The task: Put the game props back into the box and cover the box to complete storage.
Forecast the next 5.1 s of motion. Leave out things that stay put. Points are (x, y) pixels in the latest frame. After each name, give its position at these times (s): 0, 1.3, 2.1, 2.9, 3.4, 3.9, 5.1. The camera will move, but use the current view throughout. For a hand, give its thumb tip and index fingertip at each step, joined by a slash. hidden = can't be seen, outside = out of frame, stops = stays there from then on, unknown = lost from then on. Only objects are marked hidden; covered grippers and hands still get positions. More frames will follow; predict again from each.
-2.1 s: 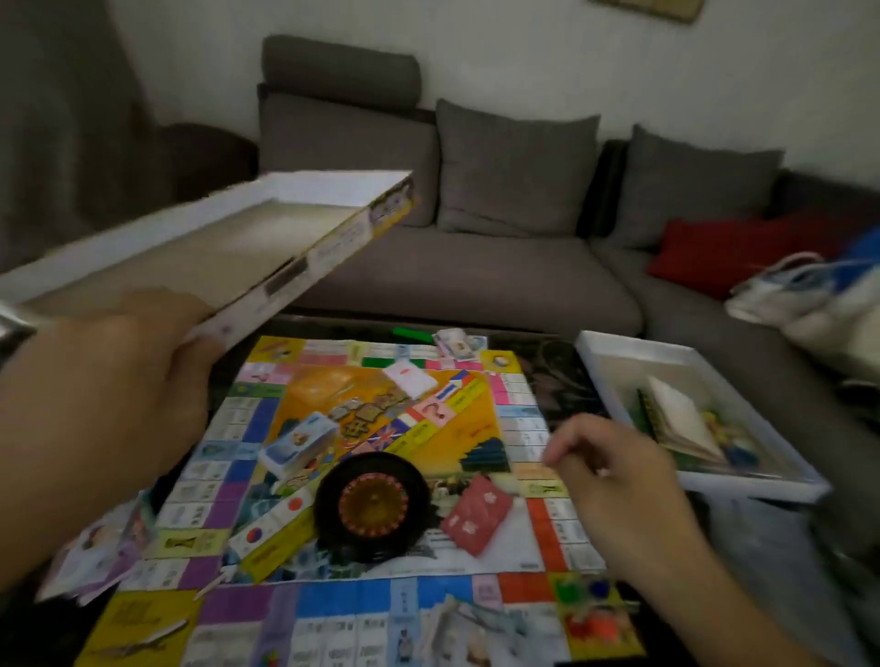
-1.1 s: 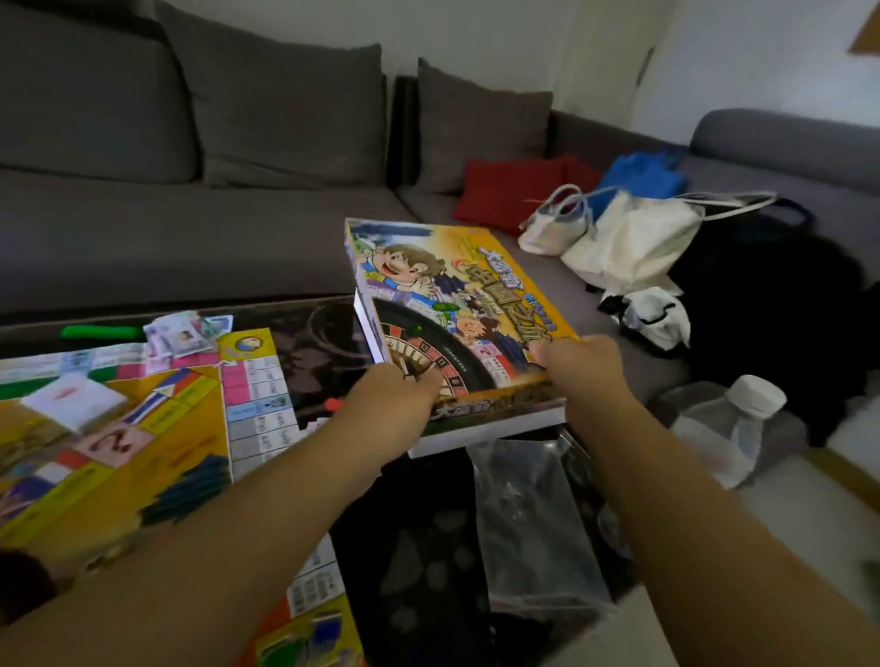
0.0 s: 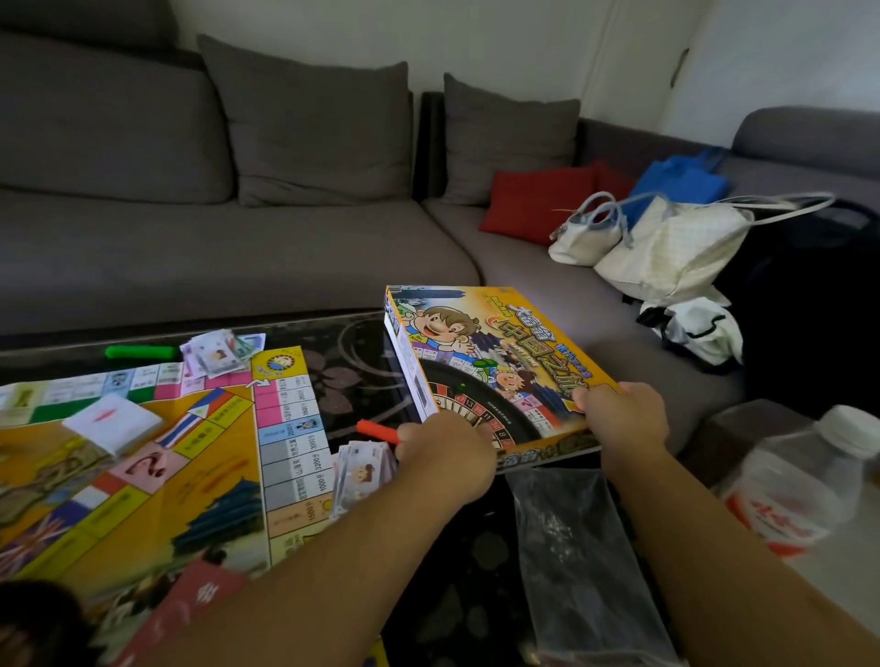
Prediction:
yellow illustrated game box lid: (495, 369) (494, 370) (479, 381) (484, 395) (488, 399) (486, 398) (460, 373)
left hand: (482, 422)/(459, 437) (476, 444)/(436, 383) (414, 320)/(416, 329) (401, 312)/(401, 310) unknown
right hand: (582, 390)/(582, 403) (575, 389)/(602, 407) (526, 308)/(525, 323) (522, 317)/(524, 332) (526, 319)/(529, 327) (510, 305)/(516, 312) (451, 257)/(462, 254)

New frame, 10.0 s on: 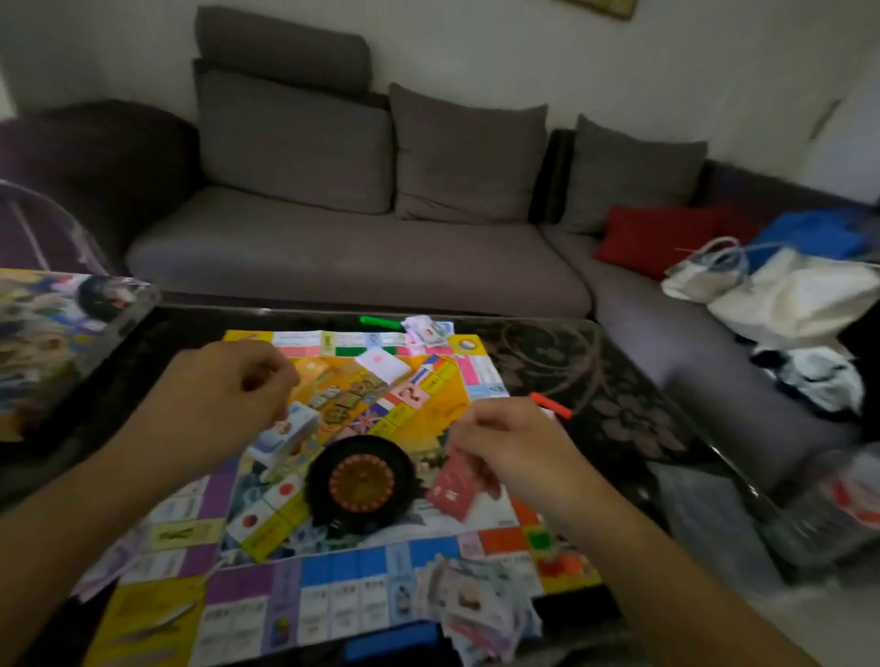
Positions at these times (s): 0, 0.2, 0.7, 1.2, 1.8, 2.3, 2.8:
clear plastic bag: (715, 525) (715, 525) (715, 525) outside outside outside outside
plastic water bottle with red label: (832, 512) (832, 512) (832, 512) (832, 512) (832, 512) outside outside
left hand: (289, 371)/(291, 389) (450, 453)/(468, 456) (678, 550)/(710, 559) outside outside outside outside
right hand: (457, 435)/(456, 457) (498, 527)/(504, 555) (716, 562)/(702, 547) outside outside outside outside

